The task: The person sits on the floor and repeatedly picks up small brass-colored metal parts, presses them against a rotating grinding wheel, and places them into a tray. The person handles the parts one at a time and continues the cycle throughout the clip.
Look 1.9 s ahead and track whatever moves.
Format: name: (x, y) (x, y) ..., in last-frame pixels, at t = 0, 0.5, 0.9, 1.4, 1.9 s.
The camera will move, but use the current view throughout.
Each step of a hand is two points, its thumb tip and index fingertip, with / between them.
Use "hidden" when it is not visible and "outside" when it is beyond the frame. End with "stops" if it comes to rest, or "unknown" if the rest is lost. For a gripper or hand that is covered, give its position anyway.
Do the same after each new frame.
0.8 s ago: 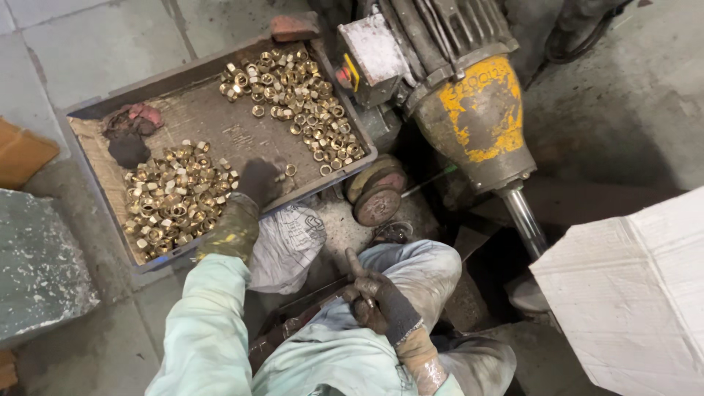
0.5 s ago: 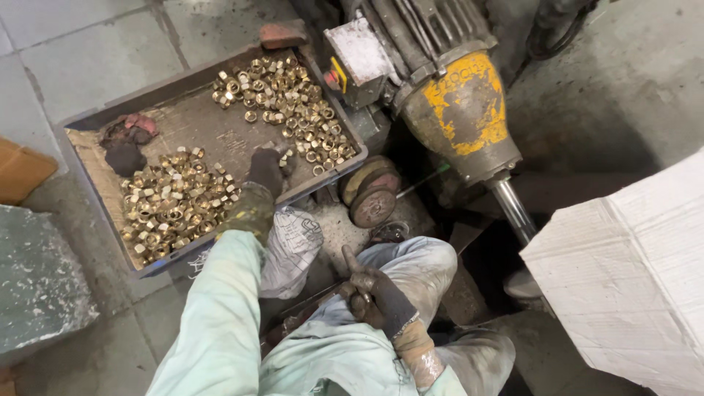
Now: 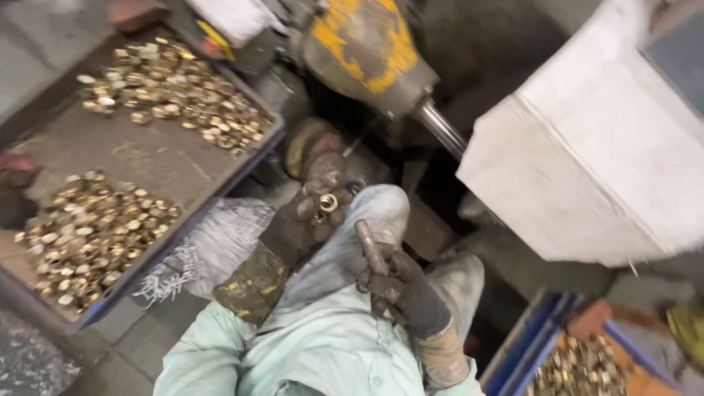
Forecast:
metal holding rod: (372, 251) (414, 296) (438, 310) (450, 316) (455, 307)
small bunch of brass nuts: (324, 207) (394, 256) (425, 243) (423, 257) hidden
brass nut: hidden (403, 265) (434, 285) (448, 290) (462, 281)
left hand: (316, 201)/(340, 186) (400, 276)/(425, 260) (424, 225)/(454, 219) (434, 237)/(443, 230) (456, 282)/(473, 265)
right hand: (370, 281)/(367, 253) (410, 325)/(407, 294) (434, 336)/(426, 299) (445, 348)/(447, 301) (442, 319)/(449, 286)

